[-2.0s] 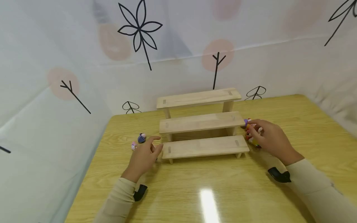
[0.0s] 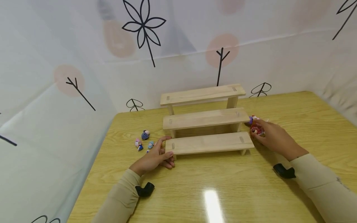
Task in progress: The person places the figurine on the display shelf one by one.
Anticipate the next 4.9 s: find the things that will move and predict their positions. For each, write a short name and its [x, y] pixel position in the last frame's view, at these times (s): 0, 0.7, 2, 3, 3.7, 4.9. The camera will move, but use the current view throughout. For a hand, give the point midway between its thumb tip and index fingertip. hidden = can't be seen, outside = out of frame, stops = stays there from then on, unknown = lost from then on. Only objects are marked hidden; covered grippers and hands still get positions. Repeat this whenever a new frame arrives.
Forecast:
red-pink bear figurine: [257, 130] [256, 131] [259, 125] [256, 119] [224, 112] [185, 114]
right hand: [257, 130] [258, 133] [260, 125] [257, 118] [224, 111] [187, 112]

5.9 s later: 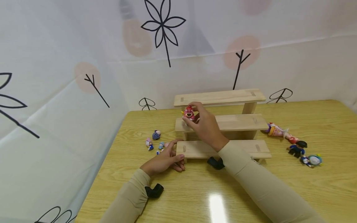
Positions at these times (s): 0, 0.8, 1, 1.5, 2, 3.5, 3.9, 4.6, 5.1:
right hand: [190, 112] [188, 113] [188, 112] [193, 115] [209, 127] [282, 108] [280, 115] [275, 124] [275, 131]

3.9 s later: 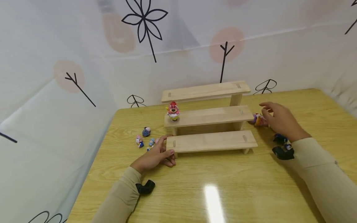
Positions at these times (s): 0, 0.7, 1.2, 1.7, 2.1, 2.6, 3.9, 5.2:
purple rabbit figurine: [259, 120] [258, 120] [258, 120] [260, 118] [264, 111] [269, 102] [248, 100] [206, 104]
right hand: [266, 106] [261, 114] [262, 121] [263, 119] [268, 111] [272, 101] [255, 96] [207, 103]

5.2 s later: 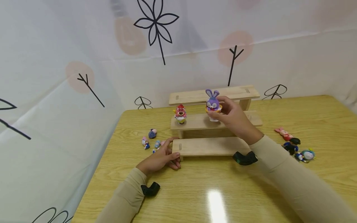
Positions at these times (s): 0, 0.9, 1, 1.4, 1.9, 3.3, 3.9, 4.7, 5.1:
purple rabbit figurine: [214, 107] [201, 111] stops
right hand: [215, 107] [202, 111] [202, 111] [202, 113] [202, 113] [257, 120] [292, 113] [291, 128] [289, 131]

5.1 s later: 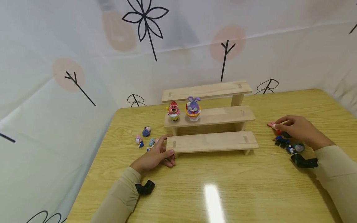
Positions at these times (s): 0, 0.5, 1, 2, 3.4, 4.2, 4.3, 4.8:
small pink piglet figurine: [275, 128] [275, 127] [274, 129] [271, 130] [264, 109] [234, 106] [231, 105] [218, 106]
right hand: [281, 125] [280, 126] [280, 127] [276, 128] [270, 103] [239, 102] [236, 101] [224, 102]

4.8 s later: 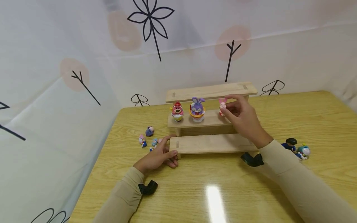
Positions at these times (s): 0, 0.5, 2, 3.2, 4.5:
small pink piglet figurine: [223, 107] [217, 111] stops
right hand: [228, 103] [222, 109] [225, 110] [272, 119] [290, 145]

